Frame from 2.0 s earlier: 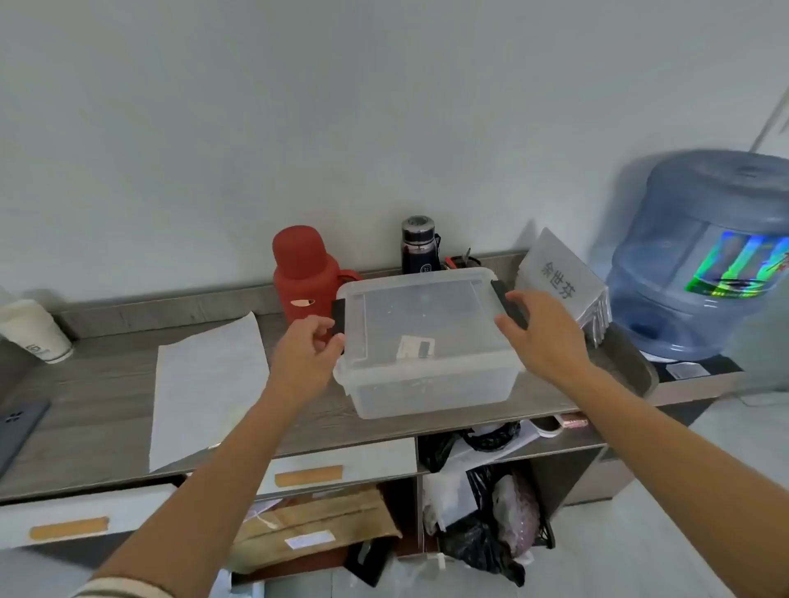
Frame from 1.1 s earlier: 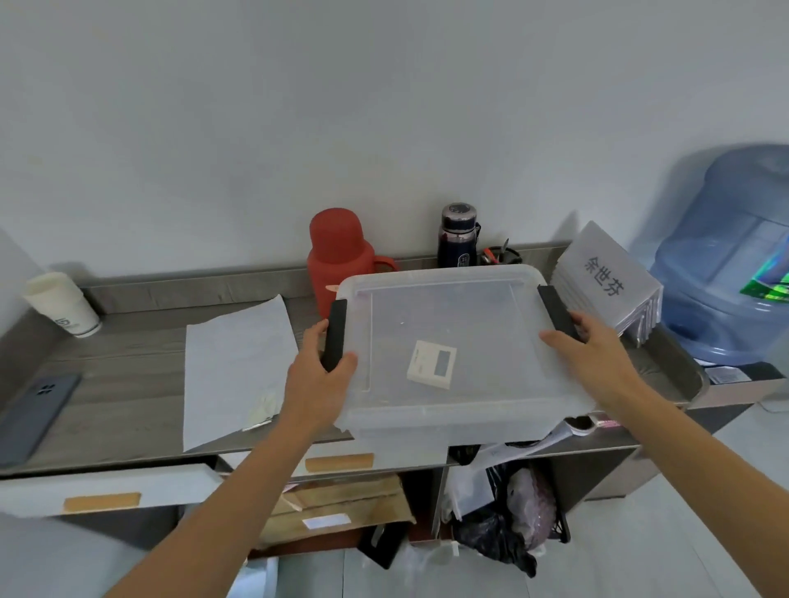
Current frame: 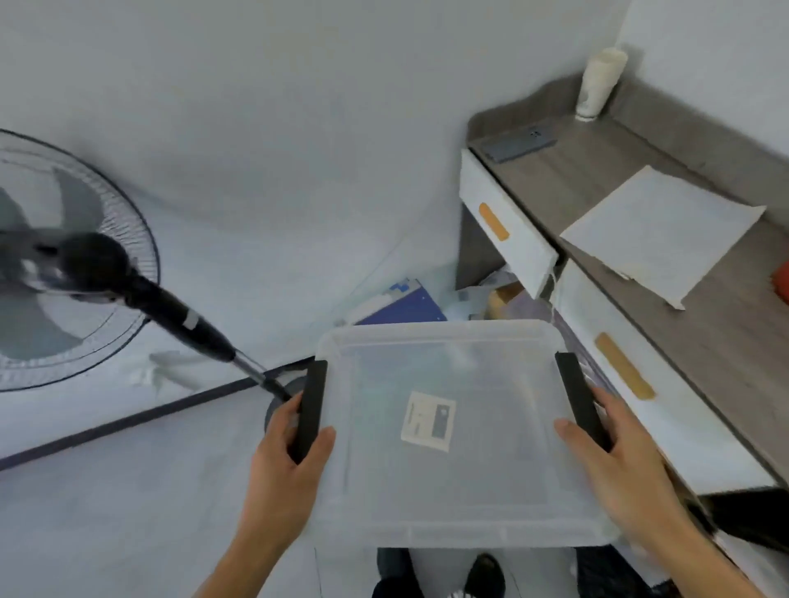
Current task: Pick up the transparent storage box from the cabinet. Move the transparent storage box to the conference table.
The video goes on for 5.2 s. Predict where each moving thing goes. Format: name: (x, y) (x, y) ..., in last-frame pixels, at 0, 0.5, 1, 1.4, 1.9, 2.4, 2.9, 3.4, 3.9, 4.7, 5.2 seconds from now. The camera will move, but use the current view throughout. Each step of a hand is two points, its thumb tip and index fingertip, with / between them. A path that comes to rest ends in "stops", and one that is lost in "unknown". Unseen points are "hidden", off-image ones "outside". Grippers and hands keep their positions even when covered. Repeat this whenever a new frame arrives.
transparent storage box with black latches: (451, 438) outside outside outside outside outside outside outside outside outside hidden
transparent box lid: (451, 429) outside outside outside outside outside outside outside outside outside hidden
small white digital timer: (428, 422) outside outside outside outside outside outside outside outside outside hidden
left hand: (329, 427)/(314, 392) outside outside outside outside outside outside outside outside unknown
right hand: (555, 418)/(569, 377) (183, 538)/(185, 491) outside outside outside outside outside outside outside outside unknown

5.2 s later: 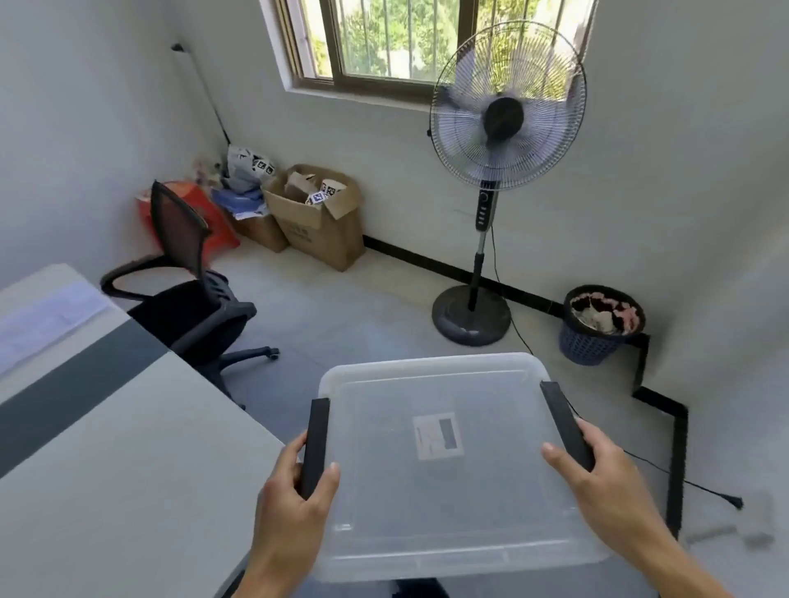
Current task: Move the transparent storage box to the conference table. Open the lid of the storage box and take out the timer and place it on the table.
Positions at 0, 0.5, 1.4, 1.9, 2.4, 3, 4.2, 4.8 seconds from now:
transparent storage box with black latches: (446, 464) (371, 311) (214, 325) (147, 390) (131, 409) (128, 406) (139, 404) (139, 404)
transparent box lid: (446, 459) (369, 303) (207, 319) (135, 386) (121, 405) (118, 404) outside outside
small white digital timer: (438, 436) (368, 307) (202, 342) (135, 415) (113, 444) stops
left hand: (339, 467)/(323, 432) (292, 315)/(279, 298) (173, 366)/(141, 378) (118, 427)/(90, 471) (128, 444)/(114, 482) (137, 436)/(124, 489) (78, 474)/(41, 528) (89, 476)/(43, 525)
right hand: (540, 447)/(548, 419) (427, 278)/(434, 264) (218, 267)/(217, 267) (121, 329)/(127, 331) (93, 357)/(86, 365) (82, 353)/(61, 363) outside outside

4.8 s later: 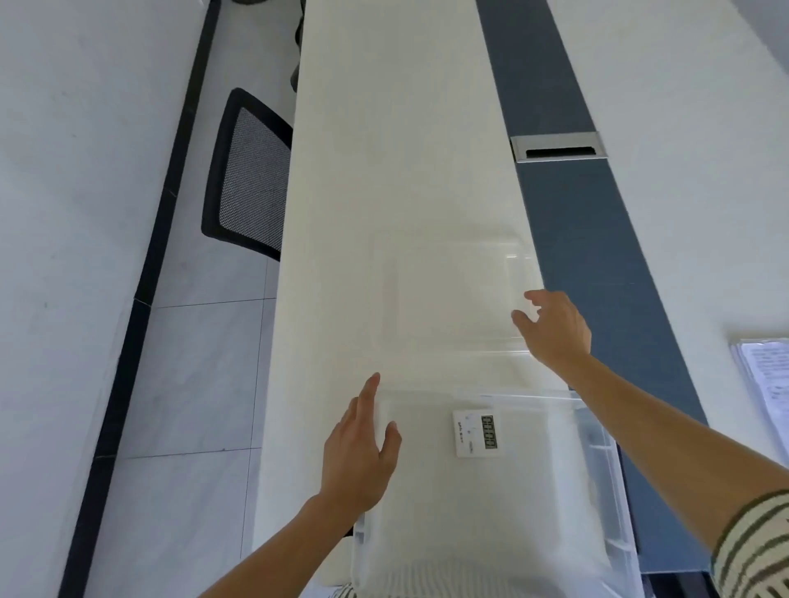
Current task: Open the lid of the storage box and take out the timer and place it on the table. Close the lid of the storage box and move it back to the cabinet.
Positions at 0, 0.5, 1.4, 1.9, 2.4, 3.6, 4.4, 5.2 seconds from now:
small white digital timer: (477, 433) (475, 434) (616, 416) (654, 437) (663, 435) (680, 405) (632, 296) (632, 298)
left hand: (395, 420)/(375, 370) (393, 424)/(378, 372) (568, 410)/(565, 387) (669, 516)/(671, 486) (665, 500)/(668, 459) (591, 364)/(587, 360) (550, 389)/(520, 385) (384, 421)/(354, 404)
right hand: (518, 312)/(526, 297) (486, 461)/(475, 405) (692, 422)/(579, 397) (720, 452)/(628, 415) (725, 506)/(660, 374) (735, 463)/(708, 358) (619, 296)/(660, 289) (523, 304)/(549, 300)

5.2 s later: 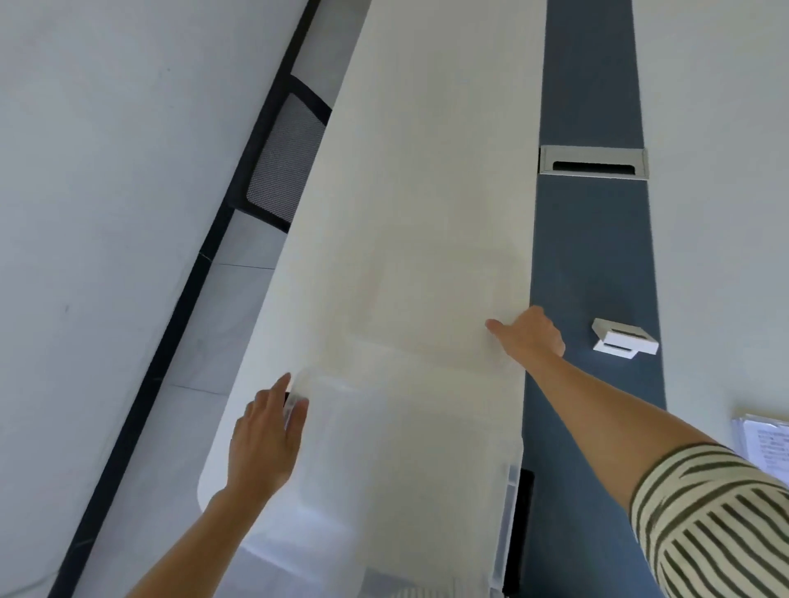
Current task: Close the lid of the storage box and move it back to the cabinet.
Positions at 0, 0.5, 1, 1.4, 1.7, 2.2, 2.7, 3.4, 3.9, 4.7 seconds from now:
transparent storage box with black latches: (394, 491) (394, 491) (390, 498) (369, 511) (369, 511) (369, 511) (379, 517) (375, 509) (325, 547) outside
transparent box lid: (438, 302) (440, 316) (435, 291) (368, 498) (363, 513) (369, 519) (380, 515) (374, 505) (323, 541) outside
left hand: (303, 400)/(290, 379) (294, 414)/(285, 395) (290, 414)/(284, 398) (249, 394)/(284, 398) (274, 437)/(270, 396) (286, 444)/(281, 397) (299, 457)/(293, 434) (293, 443)/(287, 416) (230, 483)/(217, 426) outside
right hand: (493, 321)/(528, 324) (525, 336)/(536, 341) (563, 326)/(550, 319) (506, 508)/(490, 510) (484, 544)/(493, 561) (493, 551)/(506, 550) (492, 550)/(545, 519) (488, 521)/(519, 529) (447, 552)/(506, 507) outside

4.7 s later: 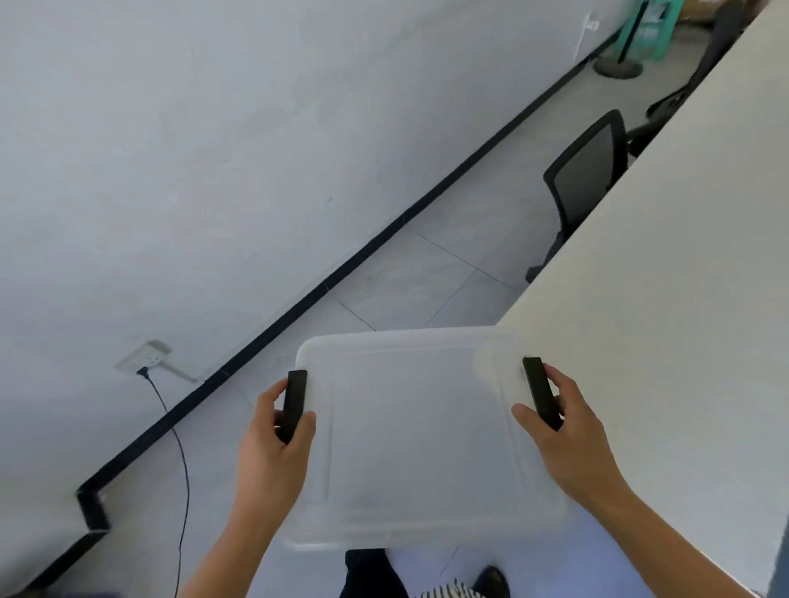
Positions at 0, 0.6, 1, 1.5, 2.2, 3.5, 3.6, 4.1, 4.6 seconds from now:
transparent storage box with black latches: (422, 439) (300, 303) (356, 183) (419, 93) (531, 10) outside outside outside outside
transparent box lid: (422, 432) (299, 295) (356, 176) (420, 90) (532, 9) outside outside outside outside
left hand: (309, 410)/(297, 377) (219, 267)/(216, 246) (296, 148)/(294, 134) (377, 66)/(378, 55) outside outside outside outside outside
right hand: (516, 405)/(537, 364) (373, 286)/(398, 264) (416, 178)/(436, 165) (466, 93)/(487, 86) (571, 12)/(591, 11) outside outside outside outside

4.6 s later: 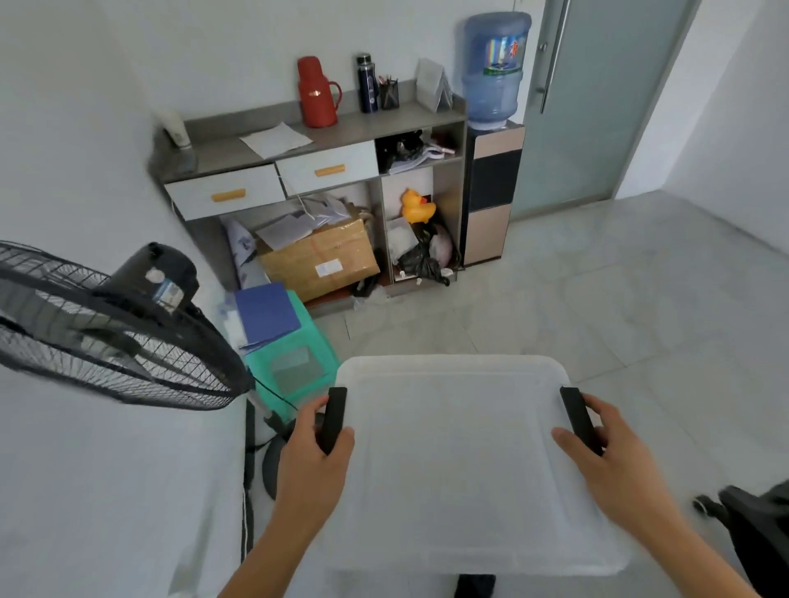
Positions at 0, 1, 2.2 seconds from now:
transparent storage box with black latches: (460, 466) (399, 168) (368, 97)
transparent box lid: (460, 459) (399, 164) (368, 93)
left hand: (349, 428)/(335, 398) (349, 154)/(341, 145) (334, 90)/(328, 85)
right hand: (556, 431)/(571, 397) (441, 150)/(450, 142) (393, 80)/(400, 76)

